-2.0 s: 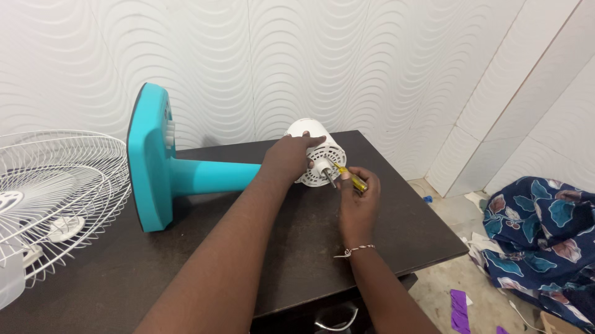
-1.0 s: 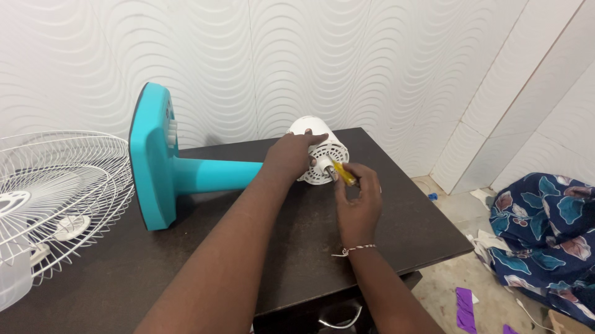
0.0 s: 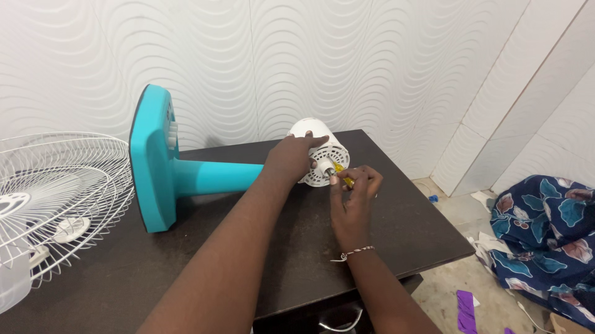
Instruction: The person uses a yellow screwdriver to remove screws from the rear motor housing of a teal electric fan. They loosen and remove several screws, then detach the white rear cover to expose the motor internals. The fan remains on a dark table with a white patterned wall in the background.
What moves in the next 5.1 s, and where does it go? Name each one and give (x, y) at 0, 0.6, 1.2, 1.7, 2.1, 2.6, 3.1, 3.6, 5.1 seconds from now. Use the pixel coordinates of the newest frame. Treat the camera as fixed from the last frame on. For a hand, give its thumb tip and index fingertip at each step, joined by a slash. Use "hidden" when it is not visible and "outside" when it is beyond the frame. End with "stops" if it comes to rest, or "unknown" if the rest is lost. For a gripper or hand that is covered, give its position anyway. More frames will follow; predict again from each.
yellow screwdriver: (342, 173) (335, 180) (341, 176) (342, 173) (339, 174) (341, 172) (341, 174) (345, 171) (358, 160)
left hand: (312, 165)/(326, 137) (314, 166)/(327, 136) (313, 166)/(327, 137) (314, 166)/(326, 137) (313, 166)/(327, 137) (314, 166)/(326, 136) (314, 166)/(326, 136) (313, 166)/(327, 136) (328, 160)/(334, 152)
right hand: (334, 179)/(341, 173) (337, 192)/(334, 183) (341, 183)/(342, 177) (337, 177)/(337, 164) (333, 183)/(339, 170) (337, 178)/(345, 171) (334, 178)/(345, 171) (341, 180)/(346, 165) (351, 164)/(363, 150)

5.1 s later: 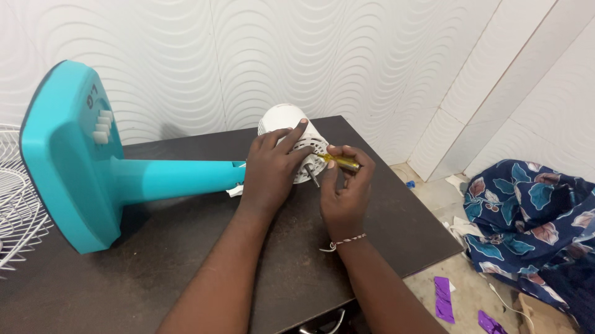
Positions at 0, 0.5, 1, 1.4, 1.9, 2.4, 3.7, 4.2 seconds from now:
left hand: (304, 159)/(310, 150) (307, 157)/(303, 153) (308, 156)/(301, 150) (303, 160)/(310, 150) (303, 157)/(307, 148) (311, 158)/(304, 150) (226, 212)/(225, 209) (270, 156)/(267, 147)

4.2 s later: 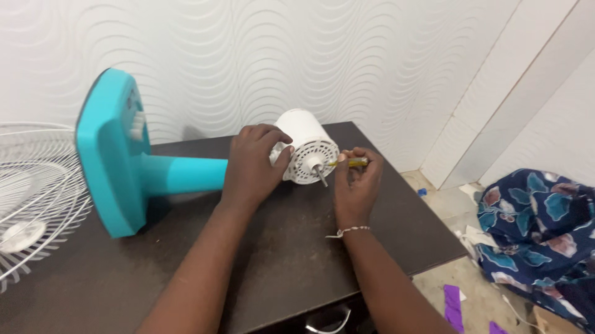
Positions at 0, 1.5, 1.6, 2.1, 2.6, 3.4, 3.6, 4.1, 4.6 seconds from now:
yellow screwdriver: (351, 162) (315, 197) (318, 191) (316, 190) (318, 192) (315, 188) (311, 191) (315, 189) (312, 198)
left hand: (288, 152)/(286, 144) (299, 173)/(300, 136) (298, 173)/(300, 136) (296, 172)/(299, 138) (299, 171)/(300, 138) (298, 169)/(300, 138) (298, 170)/(301, 139) (293, 164)/(300, 140) (292, 164)/(301, 139)
right hand: (343, 157)/(355, 152) (322, 200)/(310, 202) (326, 193)/(312, 195) (323, 189)/(307, 191) (326, 191)/(308, 191) (314, 198)/(314, 188) (316, 191)/(294, 189) (313, 195)/(320, 184) (313, 188)/(294, 188)

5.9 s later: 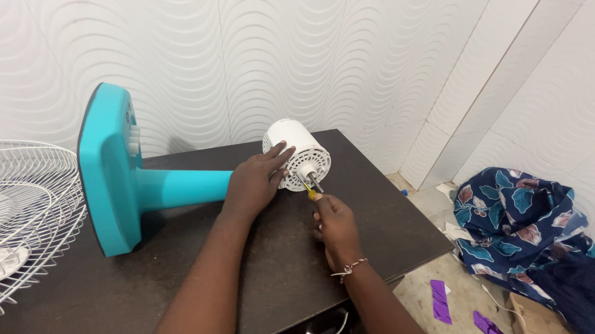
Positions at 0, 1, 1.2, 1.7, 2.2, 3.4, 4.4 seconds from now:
right hand: (316, 197)/(309, 201) (320, 197)/(321, 195) (313, 199)/(326, 196) (317, 196)/(303, 201) (314, 198)/(303, 199) (304, 204)/(308, 201) (316, 196)/(314, 196)

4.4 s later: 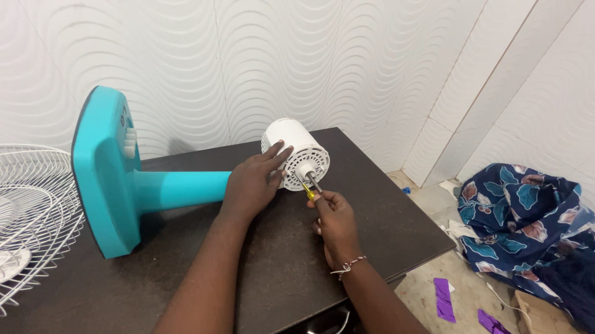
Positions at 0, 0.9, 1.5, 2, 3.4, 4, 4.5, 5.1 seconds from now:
left hand: (283, 174)/(292, 147) (285, 175)/(292, 147) (286, 175)/(292, 147) (286, 175)/(292, 147) (297, 174)/(293, 171) (297, 169)/(289, 166) (297, 172)/(293, 162) (291, 177)/(290, 169)
right hand: (317, 195)/(315, 194) (314, 195)/(310, 193) (316, 197)/(305, 200) (311, 195)/(302, 198) (306, 198)/(309, 199) (307, 198)/(309, 198) (307, 198)/(310, 198) (308, 198)/(308, 193)

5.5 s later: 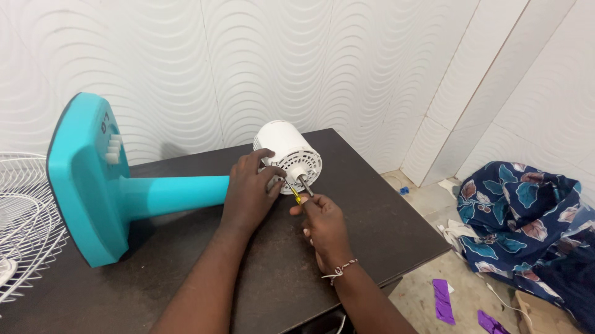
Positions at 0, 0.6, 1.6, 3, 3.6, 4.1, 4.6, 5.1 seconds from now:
left hand: (283, 185)/(281, 176) (281, 186)/(275, 172) (281, 184)/(277, 176) (281, 184)/(277, 176) (282, 185)/(280, 173) (286, 181)/(282, 180) (292, 175)/(284, 167) (290, 178)/(288, 168)
right hand: (304, 197)/(301, 200) (305, 197)/(303, 200) (300, 199)/(289, 204) (294, 203)/(297, 199) (289, 201)/(291, 201) (301, 203)/(308, 204) (301, 206)/(308, 208) (303, 206)/(308, 210)

